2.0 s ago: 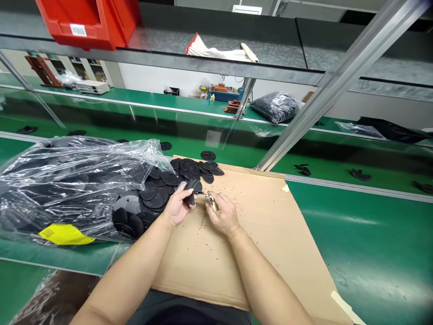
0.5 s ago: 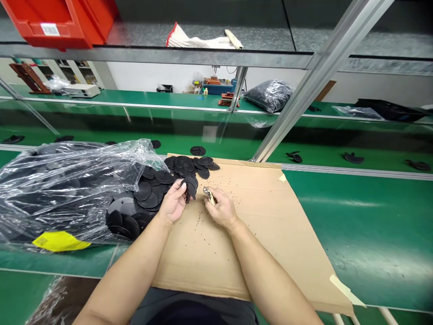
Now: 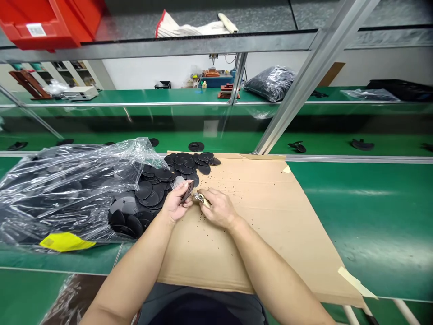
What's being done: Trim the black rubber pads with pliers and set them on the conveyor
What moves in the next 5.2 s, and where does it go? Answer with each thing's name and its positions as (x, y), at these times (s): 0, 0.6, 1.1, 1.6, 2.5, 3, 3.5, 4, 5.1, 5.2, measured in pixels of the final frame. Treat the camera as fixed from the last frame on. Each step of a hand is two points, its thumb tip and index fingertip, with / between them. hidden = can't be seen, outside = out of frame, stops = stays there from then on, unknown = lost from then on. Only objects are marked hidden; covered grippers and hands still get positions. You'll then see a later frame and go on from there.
metal pliers with cream handles: (202, 200) (201, 201) (200, 202) (210, 191) (195, 185) (227, 184) (219, 187) (215, 191) (212, 197) (212, 198)
black rubber pad with stem: (187, 191) (189, 195) (189, 195) (181, 191) (182, 175) (193, 188) (191, 188) (192, 191) (197, 192) (197, 192)
black rubber disc: hidden hidden hidden hidden hidden (212, 185) (199, 187) stops
left hand: (191, 184)/(191, 181) (193, 185)/(193, 183) (193, 185)/(193, 183) (183, 180)/(190, 182) (182, 180)/(180, 178) (195, 184)/(197, 185) (201, 191)/(197, 182) (199, 190)/(198, 184) (197, 187)/(200, 186) (197, 188)/(201, 187)
right hand: (203, 203)/(197, 194) (205, 205)/(197, 198) (206, 206)/(196, 200) (209, 196)/(203, 186) (198, 189)/(195, 187) (219, 188)/(218, 179) (209, 188)/(210, 183) (204, 191)/(205, 192) (203, 196)/(201, 193) (203, 196)/(200, 194)

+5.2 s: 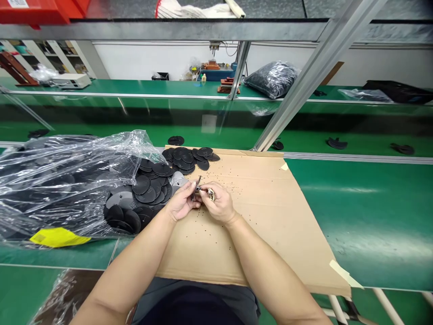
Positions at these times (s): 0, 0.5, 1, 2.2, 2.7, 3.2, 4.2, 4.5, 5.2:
metal pliers with cream handles: (211, 194) (212, 190) (236, 175) (241, 175) (240, 175) (239, 175) (224, 178) (225, 178) (228, 182)
black rubber pad with stem: (196, 188) (195, 186) (197, 146) (206, 142) stops
black rubber disc: (198, 184) (196, 183) (198, 145) (206, 142) stops
black rubber pad with stem: (277, 144) (277, 144) (277, 144) (277, 144) (277, 144) (259, 151) (195, 173) (195, 178) (203, 180)
left hand: (196, 183)/(200, 182) (198, 183)/(199, 183) (205, 150)/(207, 139) unknown
right hand: (202, 191)/(199, 190) (204, 188)/(202, 187) (229, 170)/(227, 172) (236, 169)/(233, 172) (235, 169)/(232, 172) (235, 168)/(231, 171) (212, 177)/(221, 169) (215, 177)/(219, 169) (215, 181)/(218, 176)

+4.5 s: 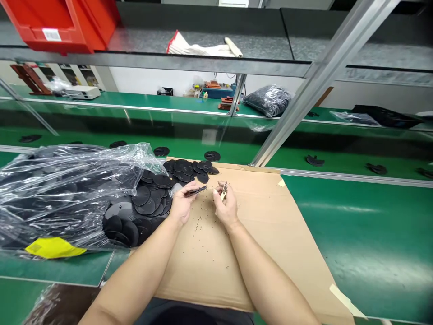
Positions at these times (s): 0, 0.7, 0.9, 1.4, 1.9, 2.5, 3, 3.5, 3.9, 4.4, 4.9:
metal pliers with cream handles: (223, 192) (226, 197) (222, 195) (210, 199) (210, 198) (210, 199) (210, 199) (209, 198) (216, 195) (206, 202) (204, 205)
left hand: (200, 193)/(196, 188) (197, 188)/(205, 190) (200, 192)/(200, 188) (192, 187)/(189, 189) (192, 186)/(189, 189) (191, 186)/(191, 185) (191, 185)/(190, 183) (191, 186)/(190, 183) (195, 189)/(189, 181) (192, 185)/(192, 184) (195, 188)/(196, 187)
right hand: (214, 191)/(218, 183) (214, 195)/(217, 190) (212, 194)/(215, 186) (208, 200)/(205, 192) (210, 201)/(205, 191) (210, 203)/(204, 193) (211, 204)/(203, 196) (211, 205)/(204, 196) (207, 200)/(209, 186) (202, 206)/(200, 197) (200, 209)/(198, 203)

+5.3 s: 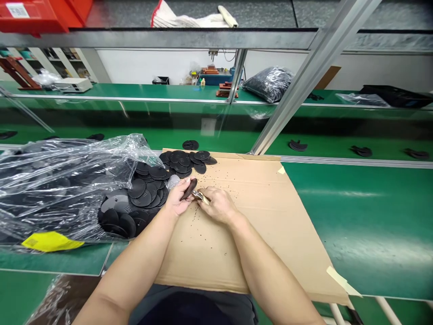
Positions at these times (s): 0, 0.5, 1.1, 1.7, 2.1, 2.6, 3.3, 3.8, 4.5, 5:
metal pliers with cream handles: (200, 197) (200, 197) (223, 183) (208, 162) (202, 158) (227, 166) (214, 185) (214, 187) (216, 192) (215, 192)
black rubber pad with stem: (189, 189) (190, 189) (181, 185) (207, 194) (206, 193) (194, 180) (194, 186) stops
black rubber disc: hidden hidden hidden (199, 167) (199, 166) (217, 164) (199, 182) (201, 186) stops
left hand: (192, 178)/(193, 178) (192, 179)/(193, 179) (187, 181)/(190, 176) (204, 185)/(204, 184) (203, 186)/(201, 187) (200, 183)/(199, 180) (201, 181)/(200, 180) (203, 186)/(203, 181) stops
right hand: (201, 200)/(197, 195) (202, 200)/(196, 200) (215, 179)/(213, 176) (204, 167)/(203, 161) (203, 162)/(201, 156) (215, 169)/(218, 164) (206, 185)/(208, 179) (205, 186)/(207, 185) (203, 188)/(208, 190) (203, 186)/(207, 189)

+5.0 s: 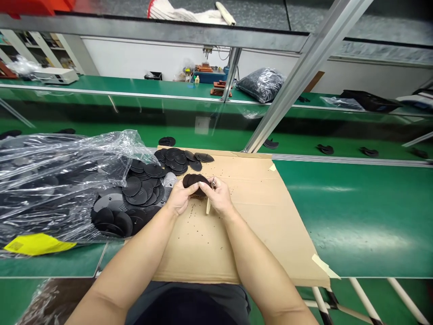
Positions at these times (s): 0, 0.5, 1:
right hand: (200, 183)/(203, 186) (198, 187)/(197, 179) (200, 187)/(195, 183)

